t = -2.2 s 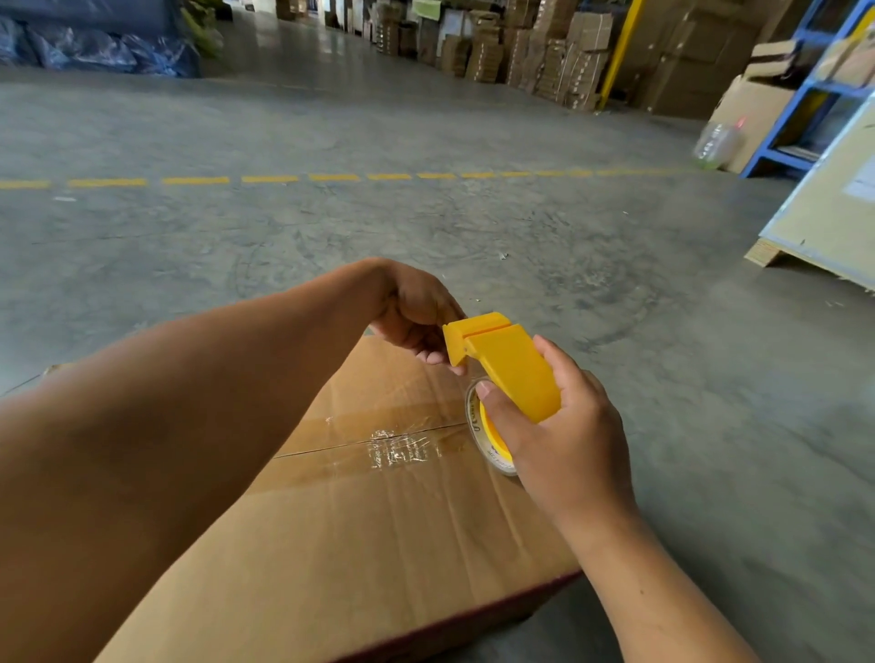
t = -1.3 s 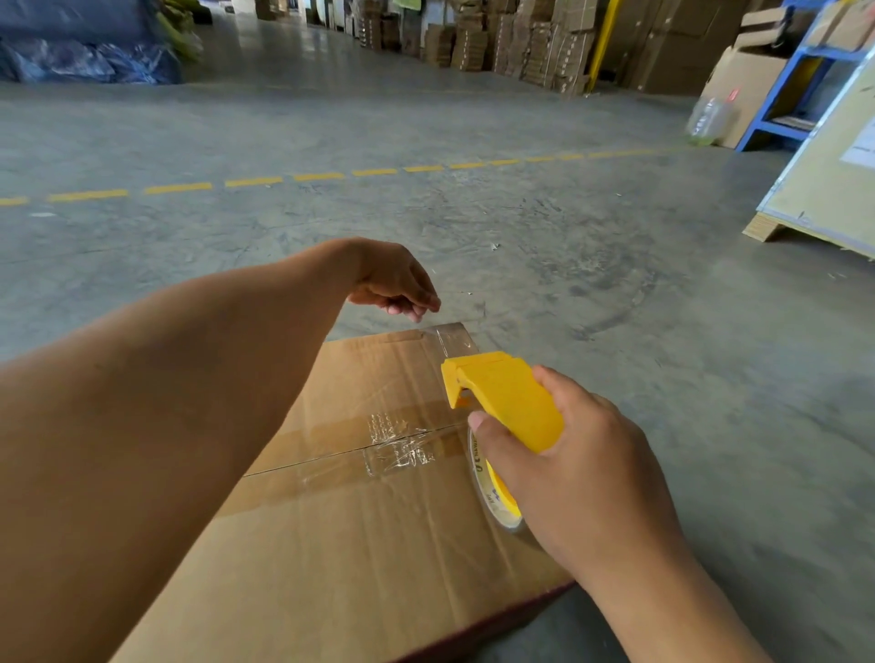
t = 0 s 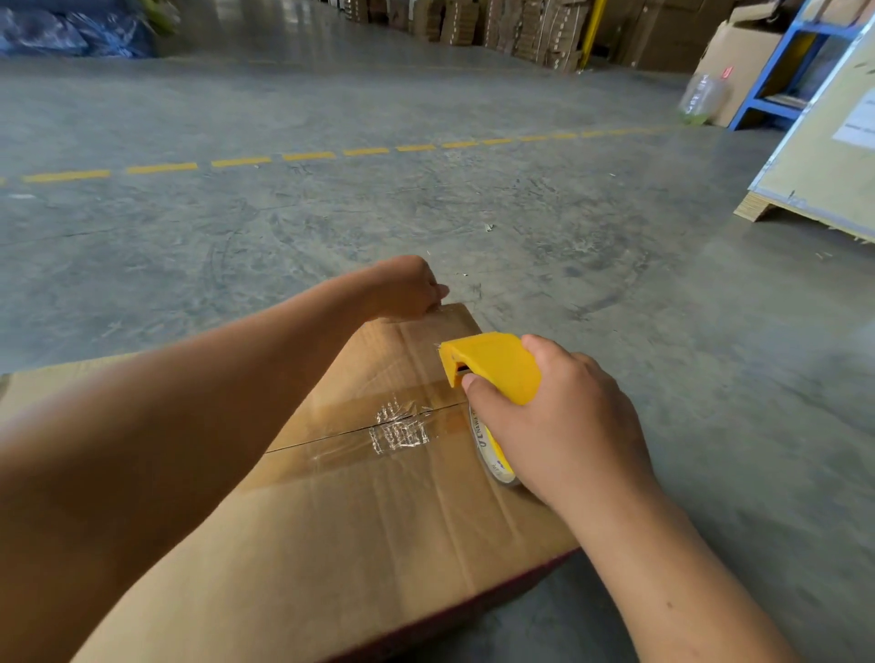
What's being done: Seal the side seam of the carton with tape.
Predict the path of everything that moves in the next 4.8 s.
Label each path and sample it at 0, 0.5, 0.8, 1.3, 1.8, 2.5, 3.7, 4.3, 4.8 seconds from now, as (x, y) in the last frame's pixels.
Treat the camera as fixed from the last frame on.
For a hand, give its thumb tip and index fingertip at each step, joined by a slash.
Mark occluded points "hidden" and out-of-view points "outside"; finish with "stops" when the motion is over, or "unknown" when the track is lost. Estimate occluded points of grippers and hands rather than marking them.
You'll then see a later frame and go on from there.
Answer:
yellow tape dispenser with clear tape roll: (492, 390) (504, 400) (540, 467) (542, 477) (562, 551) (581, 581) (594, 564) outside outside
left hand: (442, 285)/(429, 300) (440, 302)/(426, 318) (438, 307)/(434, 309) (481, 381)/(486, 336) (480, 379)/(483, 334) (514, 439)/(505, 366) (526, 426)/(506, 355) (542, 455)/(513, 363) (542, 462)/(516, 367)
right hand: (467, 368)/(521, 320) (480, 383)/(534, 345) (512, 459)/(570, 386) (518, 472)/(574, 399) (539, 558)/(603, 458) (561, 591)/(620, 483) (580, 580)/(634, 478) outside/(699, 616) outside/(649, 603)

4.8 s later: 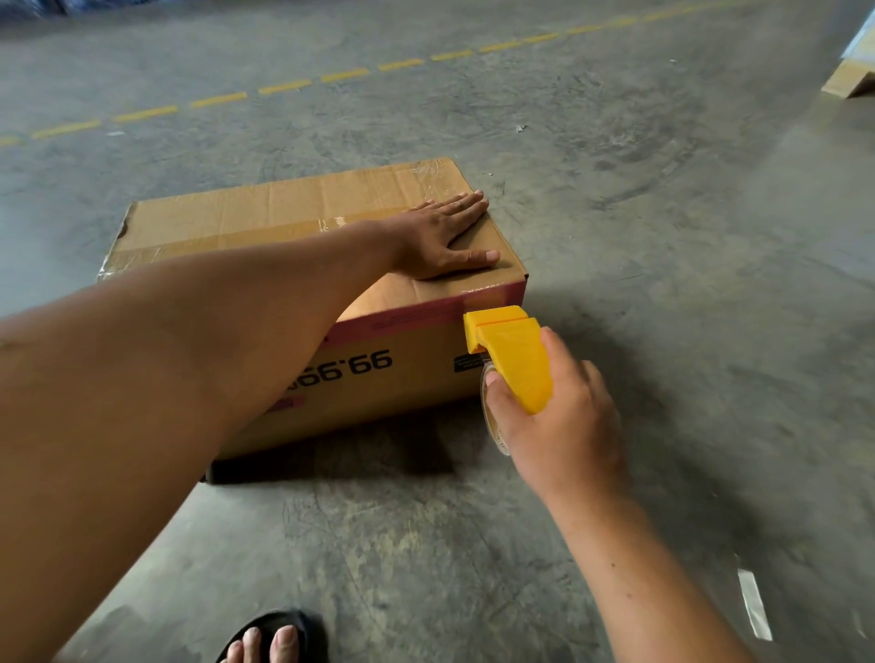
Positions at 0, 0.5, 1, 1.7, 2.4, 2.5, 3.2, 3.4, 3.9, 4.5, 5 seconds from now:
yellow tape dispenser with clear tape roll: (511, 366) (505, 361) (527, 371) (411, 206) (288, 182) (262, 188) (145, 168) (147, 156) (100, 155) (104, 160) (120, 165)
left hand: (492, 257)/(485, 197) (496, 266)/(484, 199) (496, 265)/(482, 197) (378, 142)/(394, 202) (280, 162)/(297, 172) (266, 176)/(277, 183) (188, 139)/(185, 162) (170, 114)/(198, 161) (160, 148)/(164, 152) (139, 139)/(179, 171) (153, 146)/(192, 176)
right hand: (492, 370)/(545, 323) (504, 336)/(539, 317) (511, 364)/(558, 325) (380, 202)/(435, 130) (253, 189)/(308, 128) (226, 198)/(283, 133) (101, 176)/(193, 124) (101, 158)/(197, 113) (40, 154)/(164, 113) (44, 171)/(164, 125) (63, 178)/(177, 129)

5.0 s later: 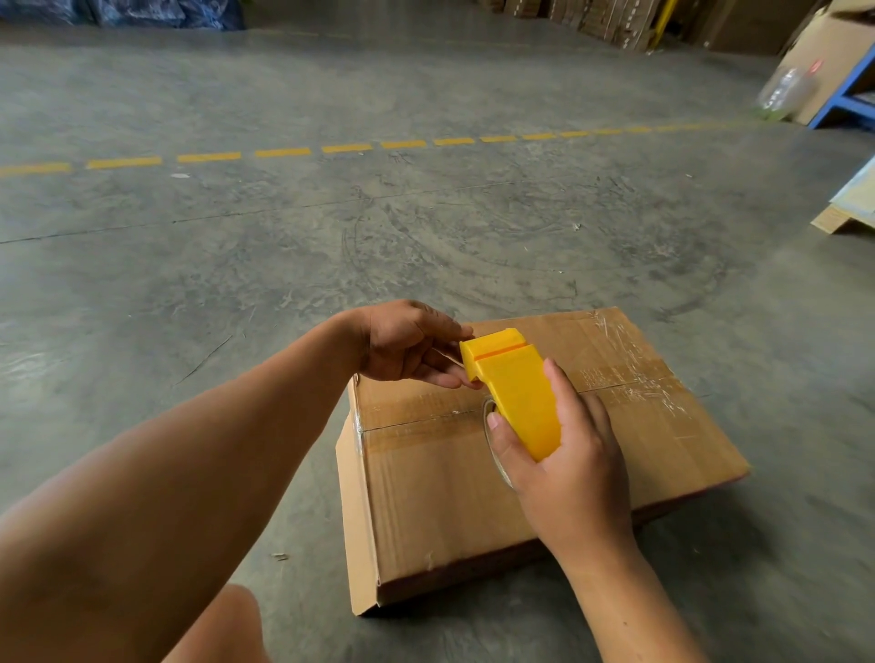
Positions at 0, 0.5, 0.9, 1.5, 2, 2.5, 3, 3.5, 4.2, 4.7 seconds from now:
yellow tape dispenser with clear tape roll: (518, 398) (516, 392) (507, 402) (470, 392) (426, 433) (415, 428) (414, 431) (410, 440) (429, 503) (440, 555)
left hand: (469, 337)/(482, 357) (470, 355)/(486, 365) (463, 362)/(478, 373) (443, 351)/(453, 357) (388, 319)/(387, 322) (385, 322)/(384, 325) (399, 305)/(399, 311) (417, 341)/(402, 338) (432, 387)/(429, 337) (435, 427)/(448, 372)
right hand: (494, 421)/(548, 357) (487, 412)/(549, 358) (482, 421)/(541, 360) (442, 406)/(506, 352) (395, 443)/(460, 386) (384, 440)/(450, 383) (384, 439)/(448, 385) (382, 447)/(450, 392) (398, 514)/(473, 441) (413, 566)/(480, 484)

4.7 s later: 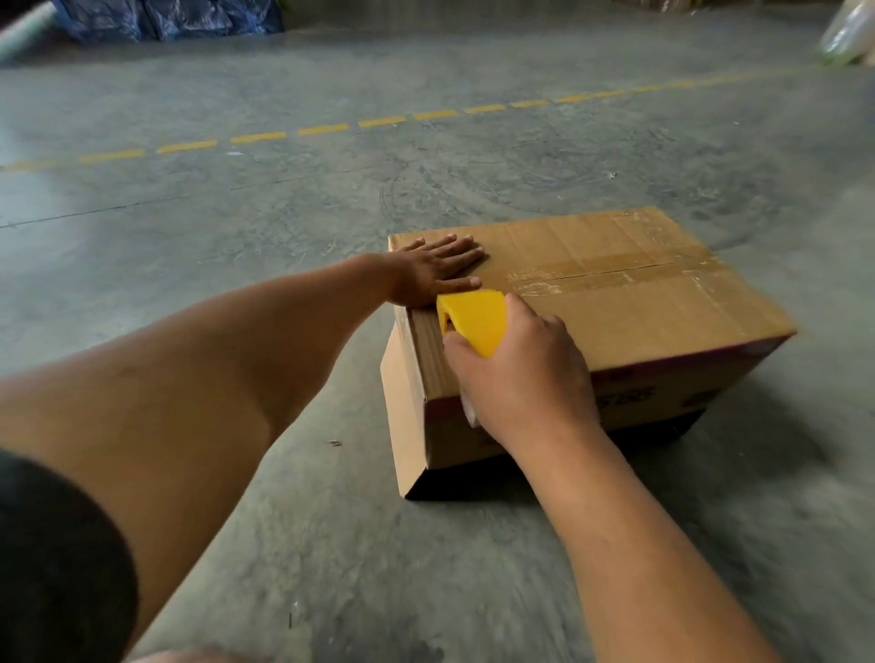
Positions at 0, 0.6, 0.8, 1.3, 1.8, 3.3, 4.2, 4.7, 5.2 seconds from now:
yellow tape dispenser with clear tape roll: (474, 332) (514, 409) (516, 431) (528, 513) (523, 510) (596, 486) (599, 223) (740, 210) (800, 284)
left hand: (469, 290)/(480, 249) (491, 344)/(501, 287) (498, 331)/(498, 281) (514, 343)/(504, 279) (519, 348)/(506, 281) (537, 353)/(510, 293) (570, 270)/(549, 236) (692, 279)/(658, 237) (785, 270)/(719, 231)
right hand: (450, 325)/(508, 283) (476, 385)/(544, 325) (476, 406)/(538, 349) (487, 512)/(555, 435) (491, 501)/(548, 436) (551, 447)/(600, 388) (587, 223)/(625, 199) (744, 212)/(761, 189) (793, 294)/(816, 271)

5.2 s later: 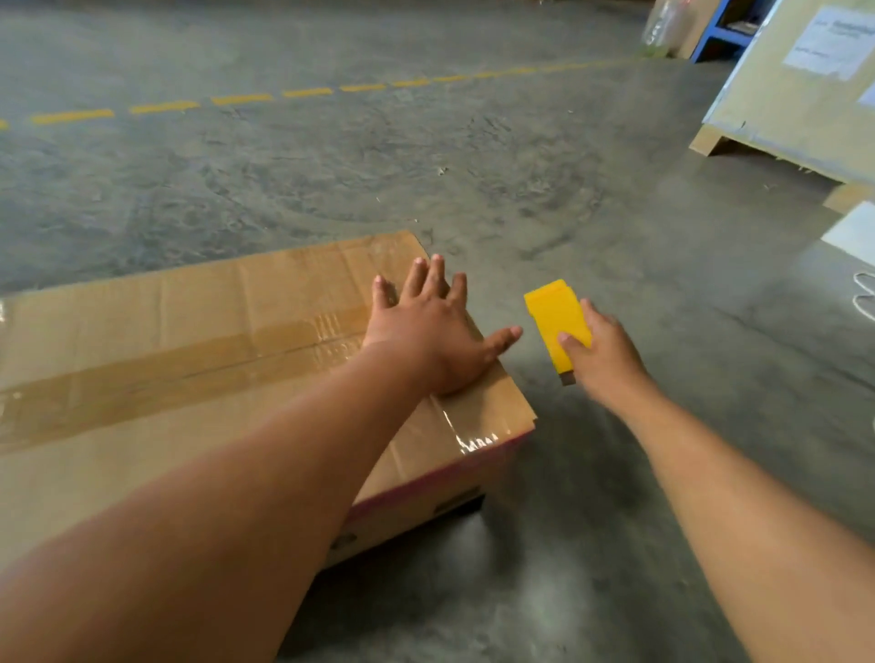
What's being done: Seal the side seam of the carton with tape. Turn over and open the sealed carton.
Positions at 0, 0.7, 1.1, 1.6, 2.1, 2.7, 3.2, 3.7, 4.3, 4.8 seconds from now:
yellow tape dispenser with clear tape roll: (559, 328) (545, 412) (537, 422) (532, 441) stops
brown cardboard carton with pink stripe: (253, 403) (253, 403) (253, 403) (253, 403) (253, 403) (253, 403) (212, 421) (225, 438) (212, 447) (229, 423)
left hand: (518, 328)/(460, 266) (506, 331)/(445, 262) (509, 325)/(449, 264) (161, 320)/(118, 260) outside outside outside (58, 597)/outside outside outside
right hand: (563, 334)/(588, 300) (541, 442)/(535, 395) (520, 405)/(524, 376) (383, 266)/(383, 229) (362, 291)/(363, 251) (376, 354)/(386, 280) (343, 348)/(399, 210) (372, 474)/(410, 396) (400, 394)/(419, 336) (342, 339)/(363, 285)

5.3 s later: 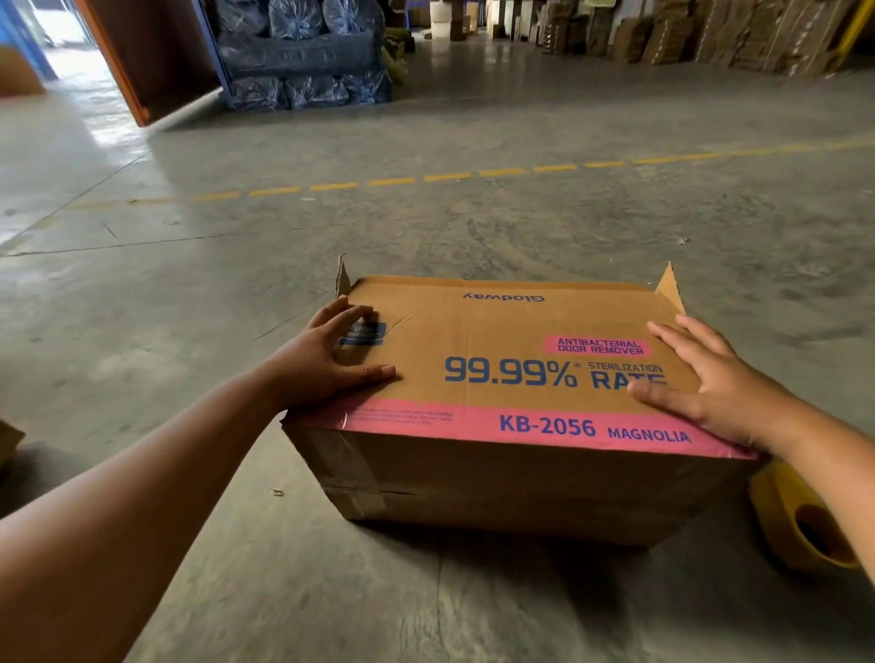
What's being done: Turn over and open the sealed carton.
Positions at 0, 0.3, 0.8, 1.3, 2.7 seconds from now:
brown cardboard carton with pink stripe: (513, 403) (507, 404) (478, 385) (471, 388) (453, 395)
left hand: (395, 374)/(373, 307) (377, 433)/(358, 326) (363, 476)/(305, 375) (365, 501)/(304, 420) (361, 504)/(330, 433)
right hand: (637, 388)/(648, 320) (644, 435)/(666, 336) (586, 461)/(638, 355) (569, 487)/(618, 403) (549, 471)/(586, 411)

